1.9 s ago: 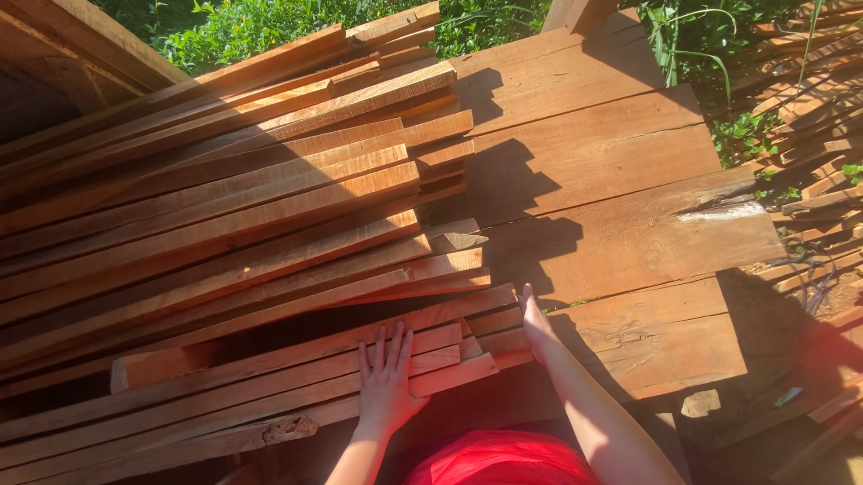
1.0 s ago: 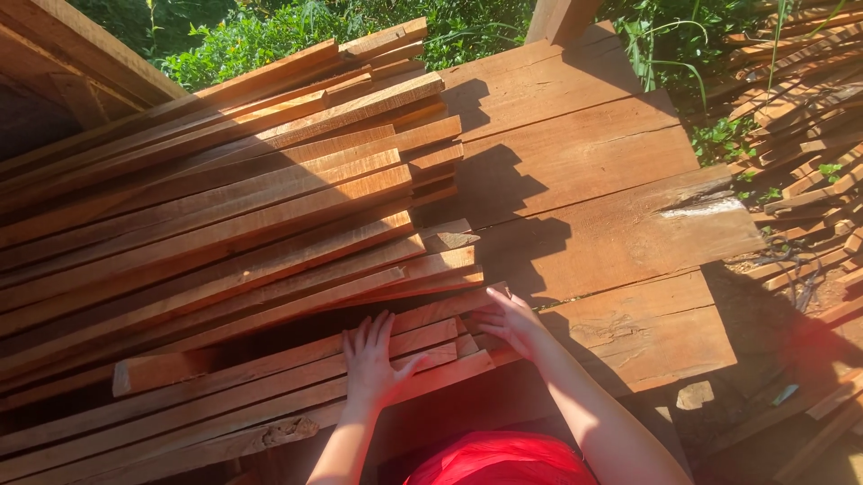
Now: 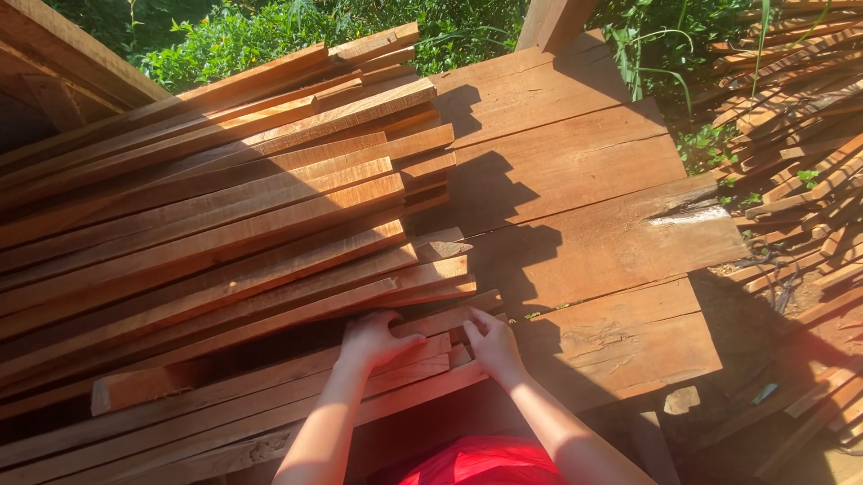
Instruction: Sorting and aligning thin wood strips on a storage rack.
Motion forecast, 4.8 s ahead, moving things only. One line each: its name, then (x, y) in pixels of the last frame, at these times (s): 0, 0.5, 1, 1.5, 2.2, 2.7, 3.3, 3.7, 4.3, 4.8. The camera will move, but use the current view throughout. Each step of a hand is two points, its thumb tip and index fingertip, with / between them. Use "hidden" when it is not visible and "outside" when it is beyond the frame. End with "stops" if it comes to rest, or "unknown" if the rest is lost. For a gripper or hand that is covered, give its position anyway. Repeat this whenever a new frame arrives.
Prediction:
right hand: (468, 321)/(470, 306) (447, 315)/(447, 306) (445, 310)/(446, 308) (445, 308)/(444, 303) (496, 290)/(515, 273) (502, 306)/(504, 282) (444, 311)/(447, 309) (441, 317)/(435, 315) (432, 313)/(436, 311) (461, 305)/(458, 300)

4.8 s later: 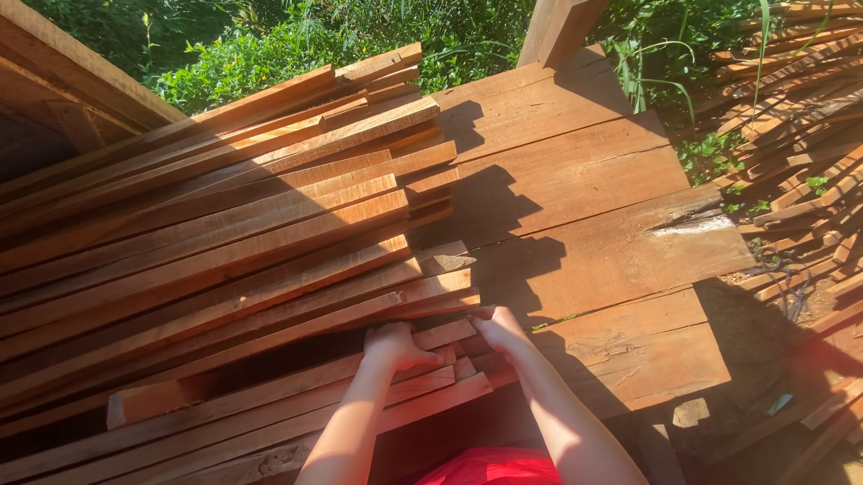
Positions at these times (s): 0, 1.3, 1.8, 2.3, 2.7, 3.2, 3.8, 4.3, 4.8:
thin reddish wood strip: (254, 389) (239, 388) (236, 394) (239, 393) (240, 391) (241, 391) (240, 386) stops
left hand: (441, 365)/(410, 333) (438, 366)/(413, 324) (440, 367)/(415, 327) (435, 370)/(413, 328) (436, 371)/(413, 327) (434, 370)/(413, 327) (437, 348)/(411, 322) (438, 346)/(413, 323) (436, 332)/(415, 329)
right hand: (469, 320)/(466, 315) (496, 310)/(504, 297) (500, 296)/(496, 304) (497, 300)/(492, 306) (498, 300)/(500, 324) (493, 298)/(494, 316) (455, 349)/(455, 347) (452, 346)/(457, 346) (447, 342)/(453, 343)

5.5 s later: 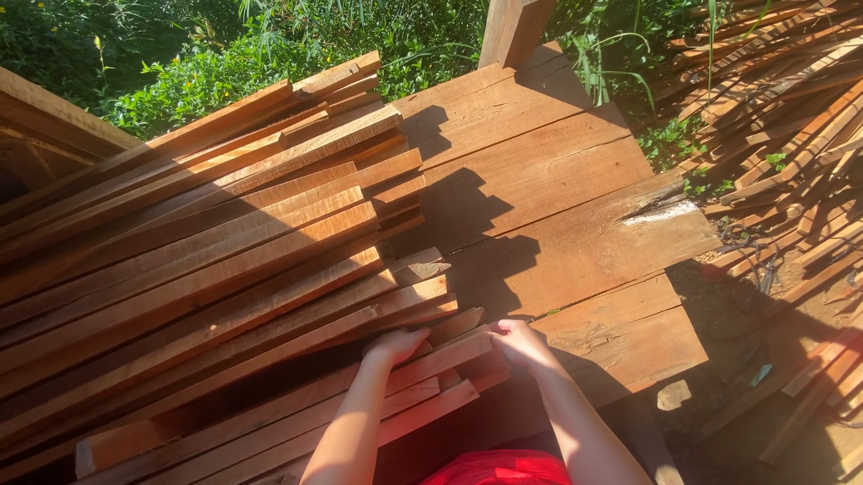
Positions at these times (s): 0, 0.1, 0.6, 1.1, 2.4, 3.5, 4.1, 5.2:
thin reddish wood strip: (236, 415) (238, 414) (229, 415) (219, 423) (219, 420) (222, 414) (230, 420) (220, 429)
left hand: (427, 332)/(417, 342) (425, 330)/(419, 342) (446, 371)/(419, 327) (444, 377)/(417, 330) (444, 365)/(419, 326) (437, 326)/(422, 326) (437, 327)/(423, 326) (453, 390)/(430, 328)
right hand: (486, 335)/(484, 338) (494, 330)/(496, 334) (493, 293)/(491, 309) (496, 287)/(479, 292) (478, 306)/(479, 302) (481, 312)/(473, 305) (478, 311)/(486, 307) (497, 356)/(494, 350)

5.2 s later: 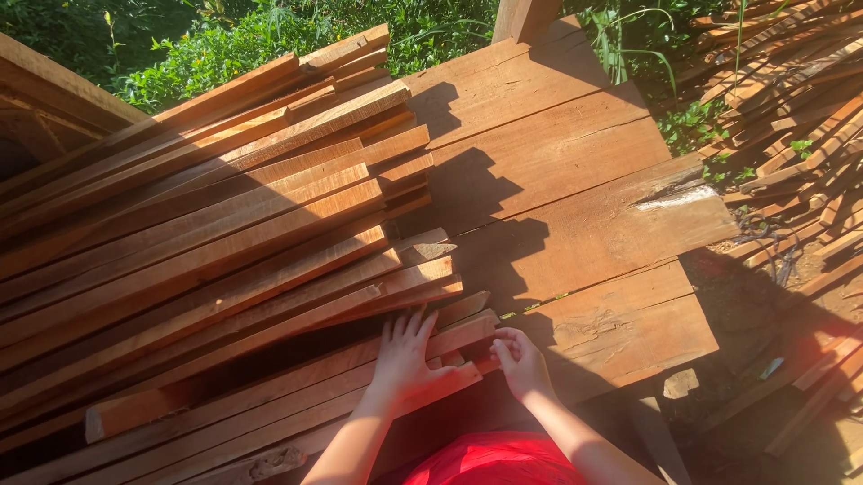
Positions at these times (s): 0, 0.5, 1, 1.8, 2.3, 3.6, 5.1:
thin reddish wood strip: (243, 434) (240, 456) (255, 456) (242, 460) (241, 460) (262, 432) (271, 433)
left hand: (453, 371)/(432, 309) (452, 367)/(437, 328) (446, 404)/(442, 337) (432, 405)/(391, 323) (440, 383)/(393, 324) (445, 355)/(436, 330) (448, 355)/(436, 332)
right hand: (498, 340)/(496, 335) (470, 371)/(476, 358) (489, 355)/(472, 355) (448, 366)/(465, 347) (452, 360)/(461, 352) (475, 351)/(491, 340) (486, 299)/(492, 306)

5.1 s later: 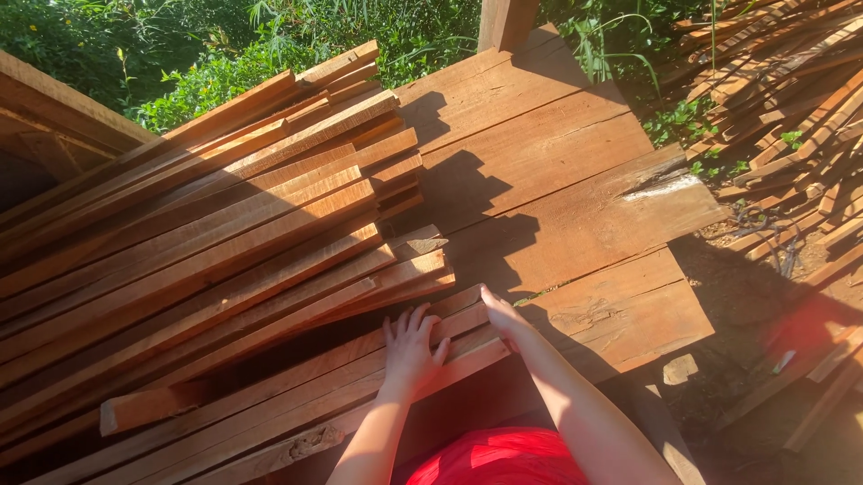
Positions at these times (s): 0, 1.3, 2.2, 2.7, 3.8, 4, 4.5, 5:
thin reddish wood strip: (232, 393) (232, 393) (232, 393) (232, 393) (233, 396) (230, 397) (230, 394) (253, 385)
thin reddish wood strip: (275, 422) (287, 419) (285, 419) (279, 421) (242, 428) stops
left hand: (446, 341)/(434, 320) (478, 379)/(476, 355) (481, 366)/(475, 341) (428, 348)/(403, 312) (412, 342)/(392, 316) (410, 339)/(393, 316) (409, 348)/(386, 321) (410, 347)/(382, 313)
right hand: (482, 286)/(490, 295) (503, 299)/(482, 321) (492, 303)/(484, 309) (490, 301)/(493, 301) (426, 333)/(426, 313) (409, 331)/(425, 307) (408, 326)/(426, 307) (448, 304)/(469, 296)

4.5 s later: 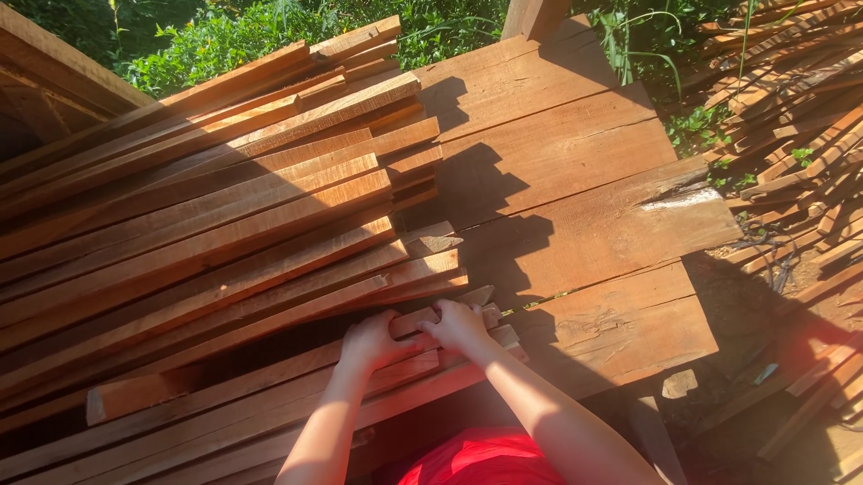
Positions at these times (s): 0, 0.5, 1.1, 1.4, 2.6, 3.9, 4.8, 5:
thin reddish wood strip: (229, 384) (254, 377) (259, 373) (257, 375) (255, 375) (250, 382) stops
thin reddish wood strip: (245, 420) (245, 420) (245, 420) (245, 420) (245, 420) (234, 438) (268, 422) (268, 422)
left hand: (418, 350)/(395, 319) (420, 350)/(391, 311) (420, 348)/(397, 312) (420, 352)/(399, 315) (421, 349)/(400, 315) (419, 409)/(399, 327) stops
right hand: (418, 326)/(436, 307) (460, 307)/(481, 299) (504, 259)/(495, 267) (483, 272)/(480, 274) (502, 299)/(503, 308) (428, 358)/(436, 347) (525, 282)/(515, 291) (498, 285)/(504, 296)

